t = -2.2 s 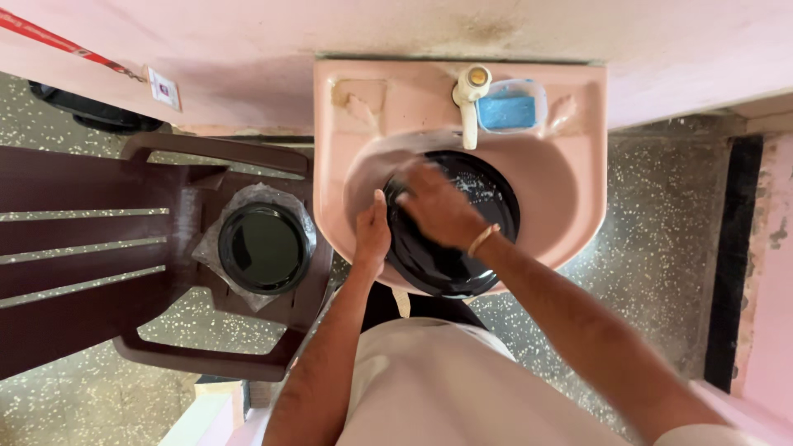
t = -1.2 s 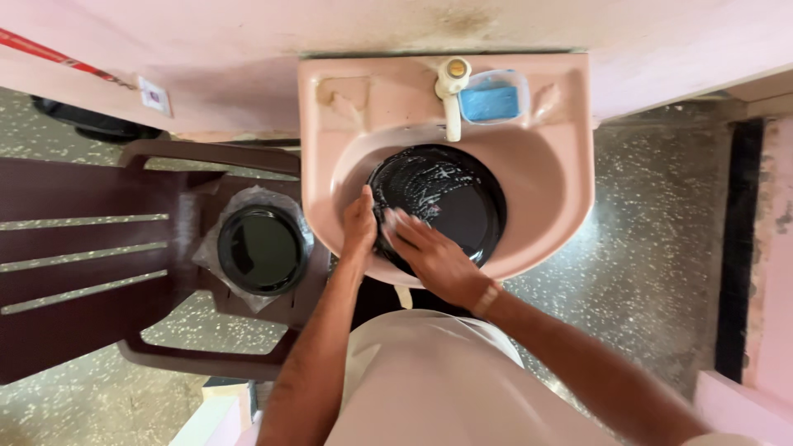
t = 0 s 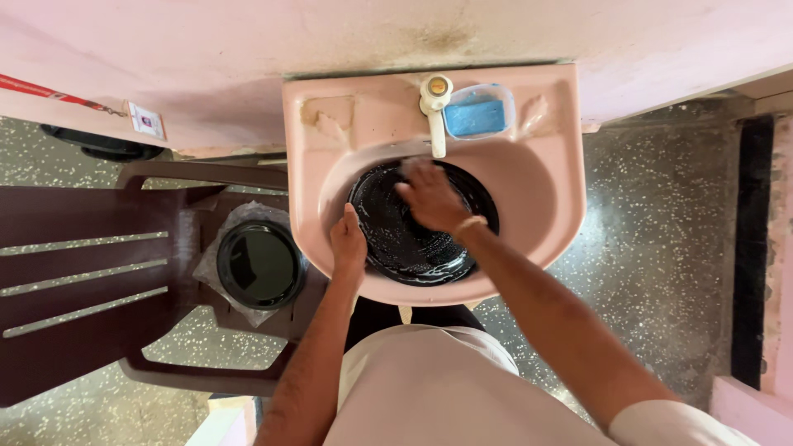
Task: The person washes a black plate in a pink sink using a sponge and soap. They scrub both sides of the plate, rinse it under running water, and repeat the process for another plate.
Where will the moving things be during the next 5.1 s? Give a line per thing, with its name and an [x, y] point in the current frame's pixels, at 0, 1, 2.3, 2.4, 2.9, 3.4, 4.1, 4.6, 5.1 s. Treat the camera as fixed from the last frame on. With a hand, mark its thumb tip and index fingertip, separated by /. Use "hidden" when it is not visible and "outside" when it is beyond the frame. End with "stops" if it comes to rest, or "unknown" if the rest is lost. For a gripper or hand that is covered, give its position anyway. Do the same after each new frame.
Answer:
black round plate: [421, 222] [422, 224] [421, 223] [422, 221] [414, 217] [426, 175] [428, 226] stops
grey-green scrubbing sponge: [416, 168] [429, 174] [391, 235] [431, 247] [468, 209] [531, 153] [426, 255] [404, 183] [435, 173]
left hand: [348, 203]/[356, 233] [346, 207]/[360, 235] [346, 206]/[362, 230] [346, 206]/[361, 232] [336, 211]/[360, 219] [354, 182]/[360, 180] [374, 208]/[363, 204] [369, 202]/[371, 215] [364, 202]/[368, 210]
right hand: [394, 188]/[396, 164] [411, 192]/[422, 160] [396, 276]/[388, 236] [427, 288]/[424, 244] [492, 219]/[467, 202] [510, 149]/[504, 142] [443, 283]/[420, 260] [396, 222]/[396, 195] [404, 195]/[417, 161]

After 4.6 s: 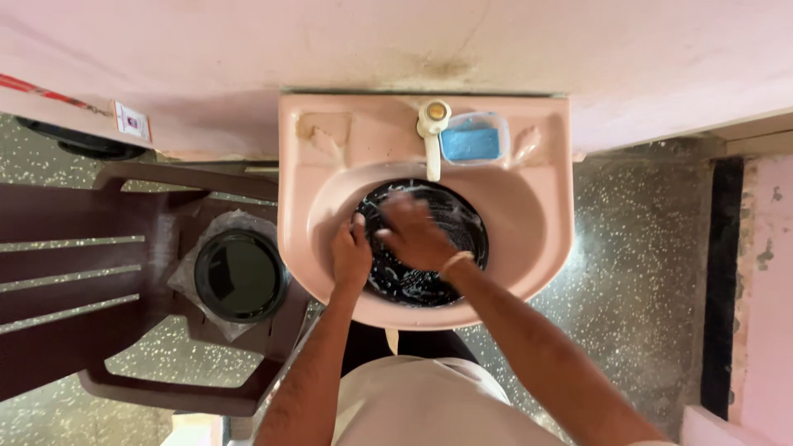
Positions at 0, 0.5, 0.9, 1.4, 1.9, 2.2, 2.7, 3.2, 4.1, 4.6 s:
grey-green scrubbing sponge: [396, 202] [428, 195] [396, 268] [382, 262] [432, 231] [419, 225] [362, 213] [387, 203] [403, 220] [384, 220]
right hand: [385, 241]/[388, 214] [395, 215]/[410, 181] [409, 304]/[392, 272] [388, 302]/[377, 265] [417, 276]/[416, 241] [412, 267]/[410, 237] [371, 233]/[365, 202] [375, 232]/[373, 195] [405, 247]/[394, 216] [386, 227]/[374, 204]

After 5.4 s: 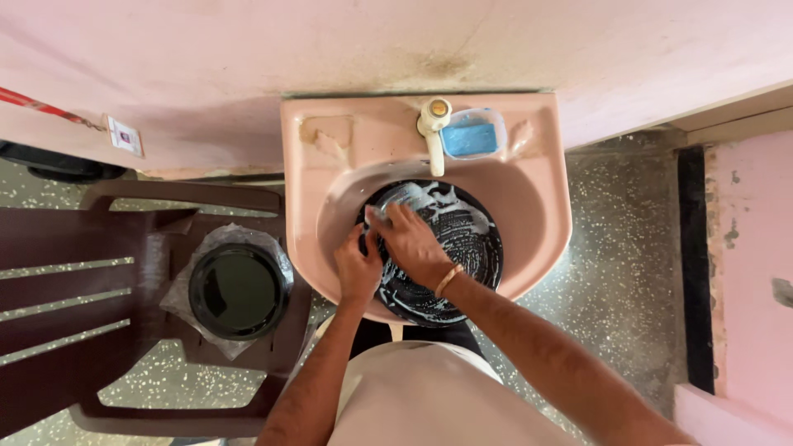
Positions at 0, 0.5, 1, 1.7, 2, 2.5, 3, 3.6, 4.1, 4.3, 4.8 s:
black round plate: [430, 253] [428, 253] [428, 251] [421, 244] stops
black round plate: [237, 291] [237, 291] [237, 291] [237, 291] [237, 291] [237, 291] [237, 291] [237, 289] [236, 291] [231, 294] [195, 328]
grey-green scrubbing sponge: [380, 216] [374, 235] [383, 245] [390, 239] [456, 248] [456, 258] [472, 215] [471, 115] [492, 109] [478, 112] [449, 117]
white tap knob with brass cap: [437, 109] [437, 109] [437, 109] [437, 109] [437, 109] [437, 109] [437, 109] [448, 108] [464, 106] [454, 108] [439, 110]
left hand: [373, 229]/[367, 223] [362, 225]/[370, 238] [368, 224]/[369, 230] [362, 223]/[354, 224] [356, 221]/[348, 221] [368, 222]/[358, 222] [255, 307]/[260, 304] [262, 315]/[270, 312] [265, 315]/[272, 321] [246, 322]/[252, 321] [181, 395]/[151, 407]
right hand: [401, 223]/[377, 202] [392, 242]/[372, 226] [398, 241]/[381, 236] [413, 273]/[386, 249] [456, 267]/[437, 251] [462, 270]/[450, 257] [477, 203]/[469, 198] [446, 118]/[460, 104] [469, 125]/[480, 117] [454, 126]/[468, 112] [425, 130]/[443, 101]

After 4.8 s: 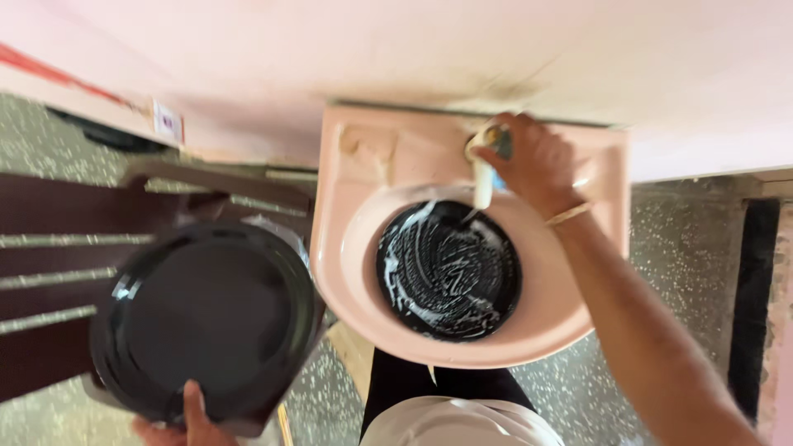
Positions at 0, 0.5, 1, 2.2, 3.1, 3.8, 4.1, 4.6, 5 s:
black round plate: [204, 322] [416, 287] [462, 264] [422, 271] [450, 286] [451, 310] [450, 312] [452, 307] [449, 303]
grey-green scrubbing sponge: [502, 142] hidden hidden [467, 209] [403, 270] [429, 243] [419, 243] [446, 253] [411, 288]
left hand: [180, 389]/[150, 395] [351, 259]/[339, 249] [408, 225]/[402, 233] [369, 295]/[360, 285] [365, 260]/[369, 291] [381, 257]/[382, 285] [385, 254]/[380, 286] [380, 247]/[376, 271] [390, 250]/[383, 263]
right hand: [473, 154]/[497, 124] [479, 160]/[484, 119] [485, 159]/[479, 124] [483, 238]/[476, 199] [407, 329]/[396, 278] [399, 314]/[412, 246] [390, 313]/[403, 245] [404, 326]/[412, 267] [407, 338]/[405, 278]

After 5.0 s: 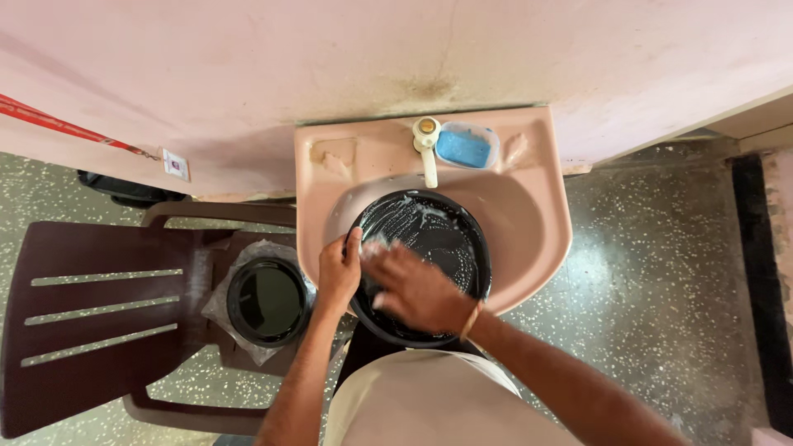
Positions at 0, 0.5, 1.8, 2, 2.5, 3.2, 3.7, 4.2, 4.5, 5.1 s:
black round plate: [418, 268] [434, 244] [431, 225] [442, 243] [433, 253] [422, 250] [426, 262] [386, 244] [402, 223] [403, 227]
grey-green scrubbing sponge: [375, 251] [385, 293] [428, 281] [414, 216] [414, 200] [422, 190] [406, 197] [445, 228] [403, 276] [452, 221]
left hand: [362, 231]/[362, 246] [368, 206]/[371, 229] [373, 209]/[373, 222] [385, 211]/[380, 225] [378, 218]/[375, 231] [380, 222]/[369, 232] [383, 228]/[373, 232] [340, 227]/[331, 250] [346, 217]/[342, 237] [353, 217]/[352, 238]
right hand: [377, 290]/[370, 245] [388, 335]/[373, 289] [431, 342]/[412, 285] [403, 280]/[402, 224] [396, 259]/[397, 206] [391, 235]/[405, 186] [386, 242]/[395, 191] [428, 273]/[436, 224] [397, 331]/[396, 275] [425, 271]/[425, 244]

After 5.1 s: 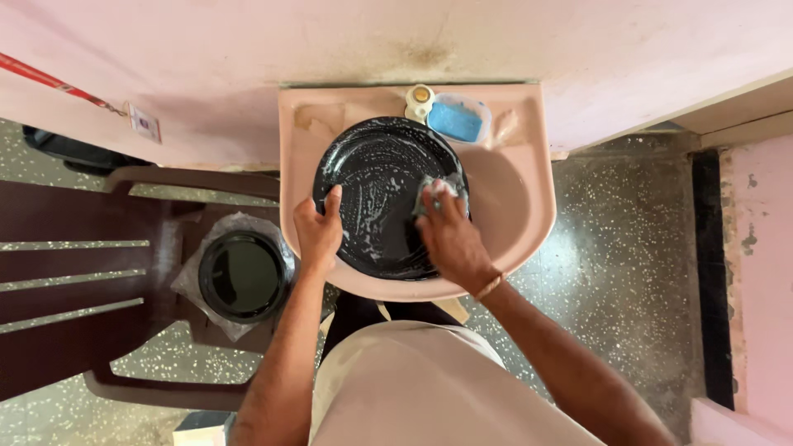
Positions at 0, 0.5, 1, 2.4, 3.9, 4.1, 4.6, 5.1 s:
black round plate: [390, 198] [397, 199] [408, 198] [375, 200] [408, 193] [417, 194] [398, 199] [418, 215]
grey-green scrubbing sponge: [440, 193] [439, 190] [437, 183] [435, 223] [381, 250] [379, 238] [446, 171] [375, 176]
left hand: [339, 186]/[337, 207] [343, 189]/[343, 210] [353, 185]/[354, 196] [323, 185]/[321, 205] [353, 171]/[347, 194] [360, 174]/[355, 200] [348, 179]/[345, 193] [365, 183]/[360, 195]
right hand: [410, 242]/[412, 216] [424, 225]/[409, 203] [421, 225]/[394, 208] [453, 239]/[419, 219] [403, 270]/[370, 253] [407, 260]/[375, 242] [459, 203]/[429, 167] [403, 203]/[375, 172]

